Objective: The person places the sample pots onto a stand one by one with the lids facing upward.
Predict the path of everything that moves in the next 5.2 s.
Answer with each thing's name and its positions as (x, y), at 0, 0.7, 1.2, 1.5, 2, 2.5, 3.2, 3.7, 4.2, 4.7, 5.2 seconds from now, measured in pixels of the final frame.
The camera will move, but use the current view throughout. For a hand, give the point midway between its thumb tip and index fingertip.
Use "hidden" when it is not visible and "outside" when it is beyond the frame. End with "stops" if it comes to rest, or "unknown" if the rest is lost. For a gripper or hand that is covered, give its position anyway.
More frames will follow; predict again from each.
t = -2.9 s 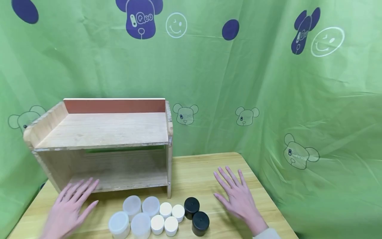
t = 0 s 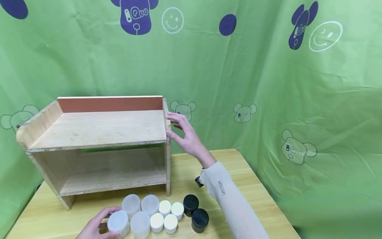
translucent plastic pot with whitish lid: (119, 224) (119, 225) (115, 217) (112, 210) (108, 196) (96, 176) (87, 137) (76, 119) (73, 109) (70, 107) (72, 110)
left hand: (131, 219) (132, 220) (128, 213) (124, 205) (119, 192) (107, 171) (96, 131) (88, 112) (84, 101) (80, 98) (81, 100)

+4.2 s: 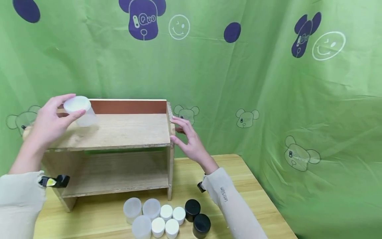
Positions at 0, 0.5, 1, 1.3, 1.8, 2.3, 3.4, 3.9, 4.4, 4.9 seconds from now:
left hand: (91, 103) (86, 100) (87, 102) (87, 102) (88, 104) (88, 104) (103, 111) (134, 168) (142, 199) (145, 203)

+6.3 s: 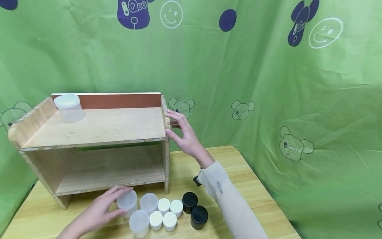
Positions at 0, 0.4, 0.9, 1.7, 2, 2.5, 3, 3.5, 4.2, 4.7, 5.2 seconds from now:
translucent plastic pot: (127, 202) (124, 193) (119, 178) (97, 150) (85, 132) (73, 119) (57, 113) (56, 117) stops
left hand: (141, 198) (137, 189) (129, 176) (106, 149) (96, 129) (82, 114) (65, 107) (66, 109) (67, 107) (65, 111) (60, 112)

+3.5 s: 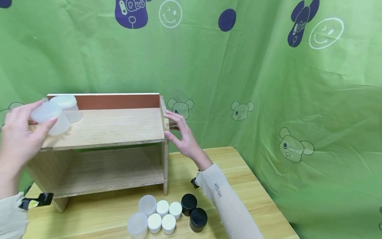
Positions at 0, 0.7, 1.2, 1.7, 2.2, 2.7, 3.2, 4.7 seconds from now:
left hand: (62, 110) (63, 108) (61, 112) (56, 113) (51, 117) (104, 150) (141, 191) (153, 222)

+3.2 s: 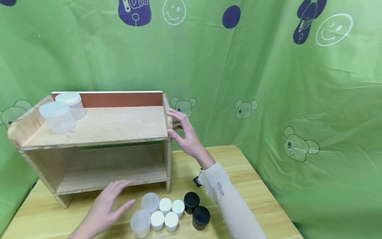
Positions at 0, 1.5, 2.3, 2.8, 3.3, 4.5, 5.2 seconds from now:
translucent plastic pot: (141, 223) (141, 224) (132, 196) (121, 173) (104, 143) (88, 104) (92, 105)
left hand: (144, 189) (156, 219) (147, 192) (133, 168) (115, 136) (99, 94) (106, 94)

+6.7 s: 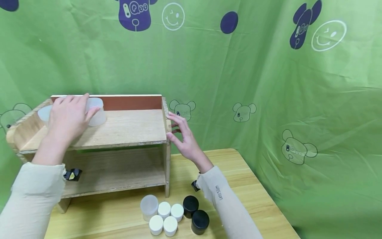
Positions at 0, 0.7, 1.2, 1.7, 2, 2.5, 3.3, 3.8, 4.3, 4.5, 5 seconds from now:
translucent plastic pot: (149, 206) (149, 206) (149, 206) (149, 206) (149, 206) (150, 206) (149, 204) (151, 197) (149, 186) (143, 180) (129, 161)
left hand: (105, 100) (122, 114) (145, 158) (160, 196) (162, 204) (163, 203) (162, 201) (163, 193) (161, 183) (156, 177) (139, 157)

